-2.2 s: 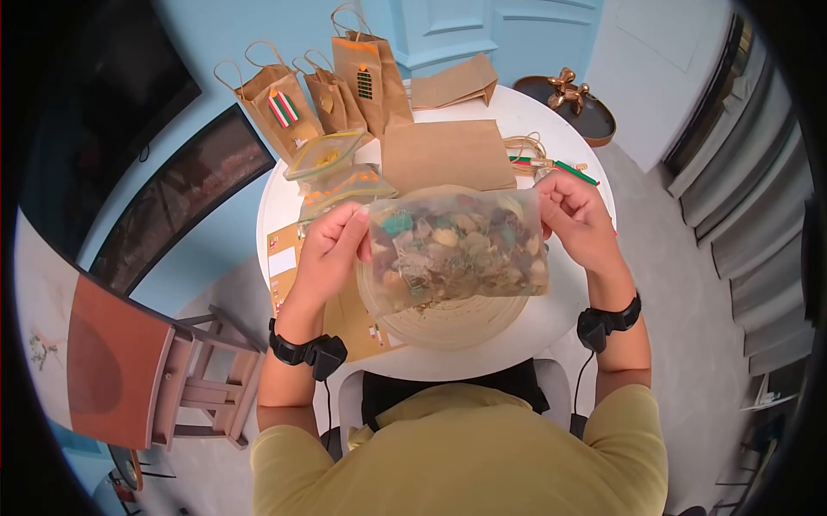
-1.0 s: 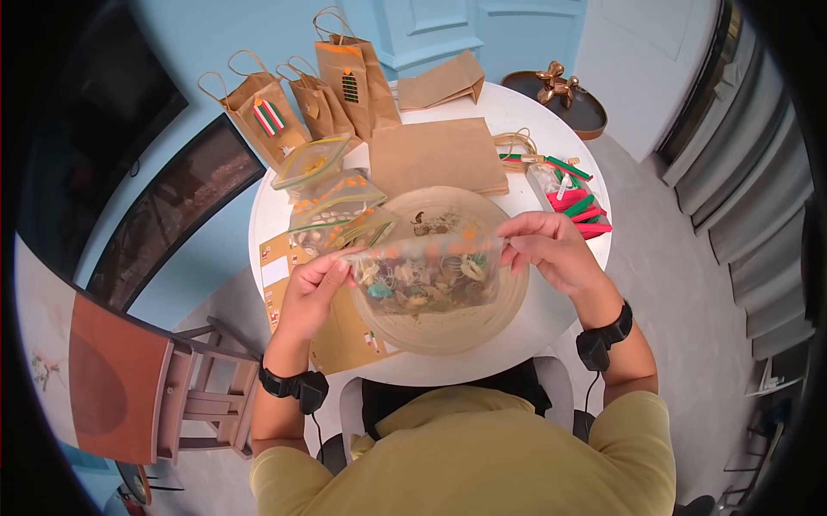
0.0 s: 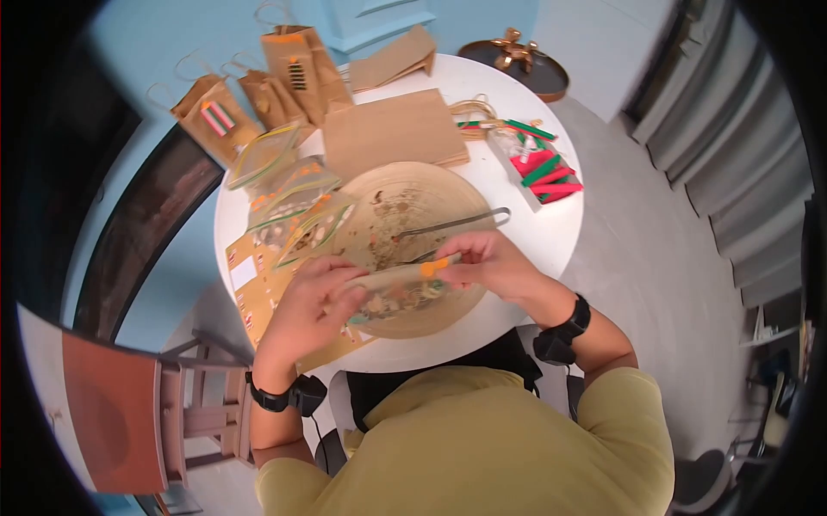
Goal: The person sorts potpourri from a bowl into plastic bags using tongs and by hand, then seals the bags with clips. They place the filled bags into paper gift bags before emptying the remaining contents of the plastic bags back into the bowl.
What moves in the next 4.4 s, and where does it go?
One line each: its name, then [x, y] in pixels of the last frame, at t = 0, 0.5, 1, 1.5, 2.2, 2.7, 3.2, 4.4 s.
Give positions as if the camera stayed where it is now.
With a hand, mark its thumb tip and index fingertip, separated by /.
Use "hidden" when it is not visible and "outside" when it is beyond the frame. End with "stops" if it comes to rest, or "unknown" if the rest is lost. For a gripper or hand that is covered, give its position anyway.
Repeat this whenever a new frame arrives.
zip bag of mixed multicolored potpourri: [401, 292] [426, 288] [430, 288] [427, 286] [422, 294] [417, 291] [423, 298] [413, 283]
green sealing clip: [540, 170] [540, 170] [543, 172] [537, 176] [435, 273] [456, 278] [427, 269] [410, 300]
left hand: [357, 296]/[364, 276] [412, 297]/[403, 285] [417, 296]/[407, 284] [415, 293]/[405, 281] [402, 299]/[402, 284] [400, 292]/[395, 280] [407, 301]/[404, 291] [398, 279]/[376, 250]
right hand: [441, 273]/[435, 260] [533, 190]/[528, 172] [562, 178]/[550, 168] [560, 179]/[554, 174] [457, 284]/[453, 242] [528, 293]/[464, 247] [484, 254]/[460, 265] [434, 296]/[426, 262]

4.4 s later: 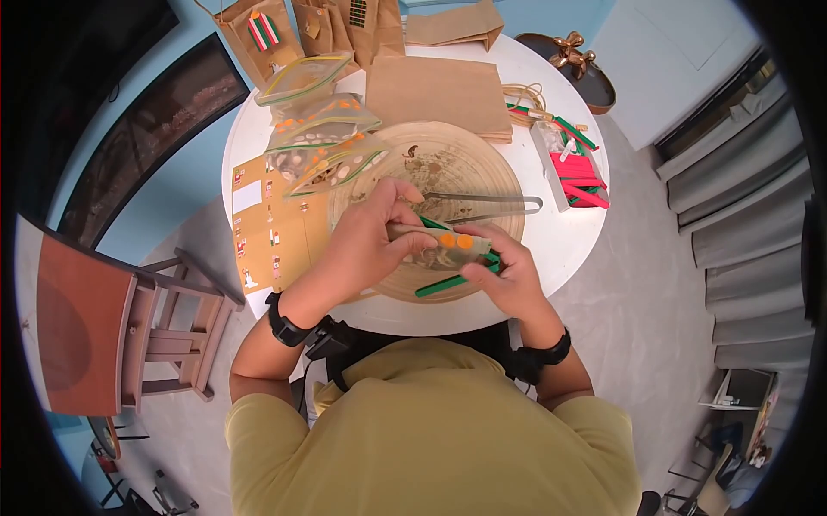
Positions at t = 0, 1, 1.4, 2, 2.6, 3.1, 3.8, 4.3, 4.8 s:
zip bag of mixed multicolored potpourri: [442, 246] [440, 239] [450, 245] [447, 242] [434, 249] [436, 251] [453, 43] [452, 68] [446, 92]
green sealing clip: [460, 262] [456, 242] [451, 243] [443, 229] [435, 229] [441, 240] [481, 36] [479, 63] [466, 109]
left hand: [428, 238]/[412, 202] [423, 274]/[418, 239] [437, 272]/[460, 218] [427, 252]/[411, 232] [417, 233]/[422, 205] [421, 242]/[430, 203] [335, 234]/[333, 224] unknown
right hand: [461, 264]/[460, 228] [485, 230]/[474, 222] [480, 239]/[470, 226] [485, 240]/[481, 223] [478, 242]/[473, 227] [454, 260]/[459, 230] [484, 50]/[487, 49] [483, 82]/[497, 66] [488, 128]/[488, 83]

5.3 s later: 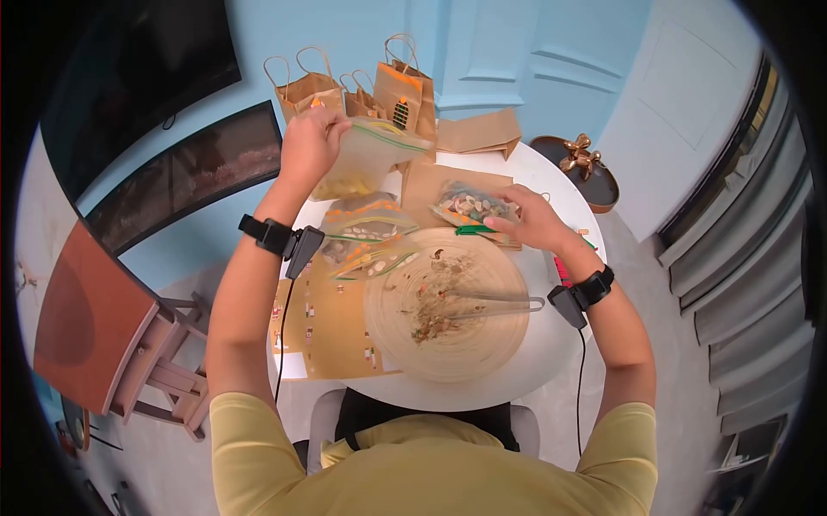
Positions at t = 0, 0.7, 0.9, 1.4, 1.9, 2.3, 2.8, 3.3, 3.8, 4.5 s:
zip bag of yellow potpourri: [362, 160] [461, 257] [465, 245] [478, 237] [478, 196] [477, 203] [472, 262] [450, 327] [466, 324] [477, 329]
left hand: [344, 126]/[340, 125] [409, 198]/[398, 189] [409, 208]/[396, 201] [421, 178]/[412, 184] [413, 207]/[403, 221] [410, 218]/[405, 234] [413, 243]/[409, 263] [398, 291]/[416, 298] [450, 326]/[454, 304] [472, 322]/[486, 298]
right hand: [489, 230]/[493, 193] [542, 235]/[545, 236] [545, 233]/[549, 234] [531, 209]/[538, 220] [545, 231]/[548, 246] [545, 236]/[549, 252] [543, 256]/[530, 250] [511, 311]/[493, 306] [518, 310]/[495, 306] [492, 318]/[493, 305]

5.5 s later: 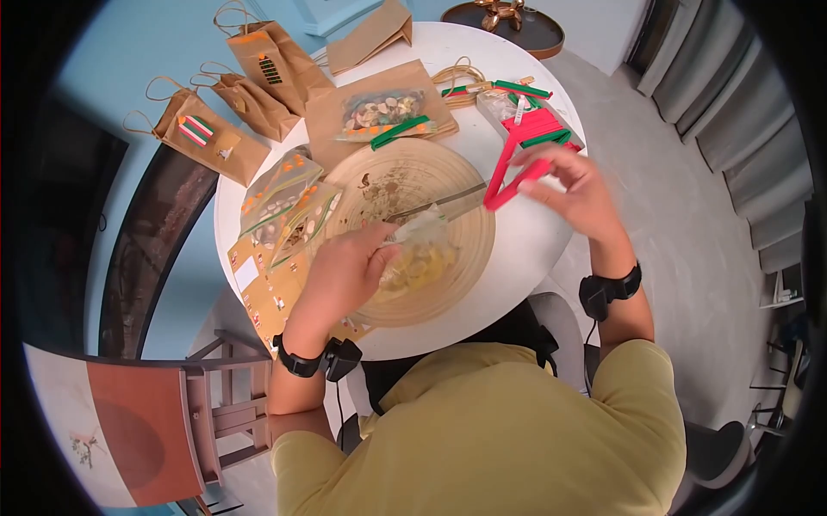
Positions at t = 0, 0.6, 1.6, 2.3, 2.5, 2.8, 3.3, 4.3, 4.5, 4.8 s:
zip bag of yellow potpourri: [416, 255] [413, 261] [409, 264] [415, 262] [416, 260] [412, 257] [374, 213] [324, 103] stops
red sealing clip: [509, 178] [429, 227] [392, 247] [402, 245] [402, 244] [410, 239] [363, 181] [333, 80] stops
left hand: [394, 251]/[391, 233] [386, 248]/[381, 234] [375, 266]/[369, 256] [390, 264]/[386, 239] [384, 260]/[383, 242] [380, 254]/[374, 234] [329, 206]/[324, 195] [284, 124]/[272, 108] [278, 195]/[271, 166] [262, 195]/[253, 187]
right hand: [521, 187]/[523, 167] [451, 265]/[440, 248] [410, 266]/[394, 249] [411, 247]/[412, 189] [417, 241]/[415, 221] [412, 253]/[414, 210] [458, 160]/[458, 145] [449, 167]/[453, 158] stops

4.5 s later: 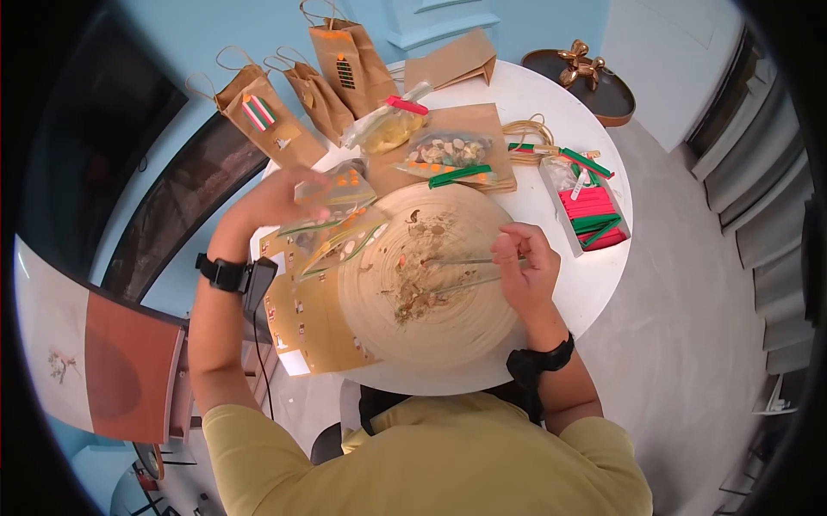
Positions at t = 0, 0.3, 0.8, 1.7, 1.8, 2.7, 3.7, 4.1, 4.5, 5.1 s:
zip bag of dark brown potpourri: [336, 188] [331, 193] [330, 217] [388, 331] [379, 330] [397, 312] [419, 302] [416, 321] [418, 351] [422, 347]
left hand: [327, 211]/[326, 179] [310, 204]/[303, 192] [267, 170]/[258, 174] [323, 347]/[325, 333] [315, 365]/[317, 348] [292, 322]/[293, 312] [378, 345]/[382, 319] [363, 335]/[375, 313] [366, 350]/[377, 332] [360, 336]/[368, 320]
right hand: [499, 238]/[503, 229] [497, 234]/[501, 229] [419, 293]/[438, 236] [429, 365]/[435, 355] [431, 351]/[439, 346] [444, 317]/[443, 303] [430, 350]/[422, 317] [430, 327]/[426, 323] [426, 334]/[415, 320] [434, 320]/[424, 308]

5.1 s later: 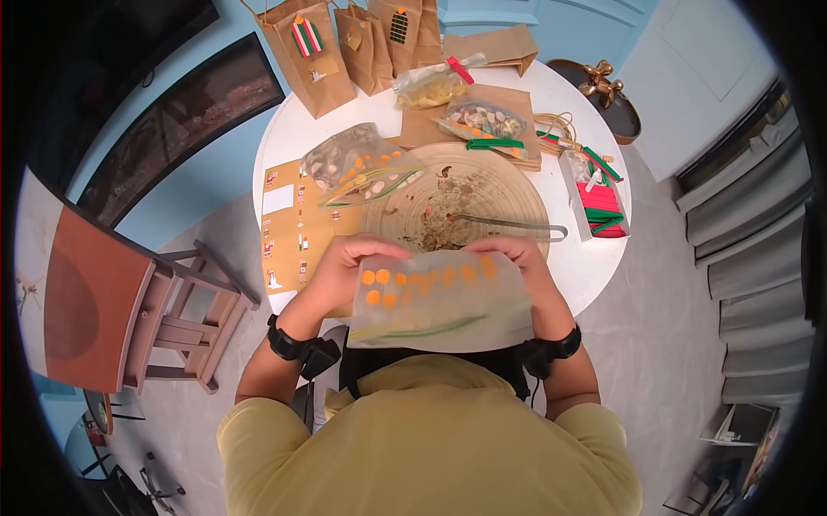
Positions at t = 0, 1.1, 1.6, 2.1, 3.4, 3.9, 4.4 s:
zip bag of dark brown potpourri: [439, 299] [440, 280] [433, 265] [434, 272] [431, 277] [461, 302] [481, 287]
left hand: [395, 272]/[407, 256] [391, 284]/[404, 264] [368, 245]/[383, 237] [370, 268]/[382, 257] [359, 281]/[384, 277] [404, 312]/[453, 321] [437, 297]/[460, 298]
right hand: [475, 266]/[465, 252] [490, 275]/[479, 248] [496, 237]/[488, 233] [504, 261]/[494, 246] [484, 265]/[484, 255] [491, 253]/[491, 221] [510, 248]/[510, 217]

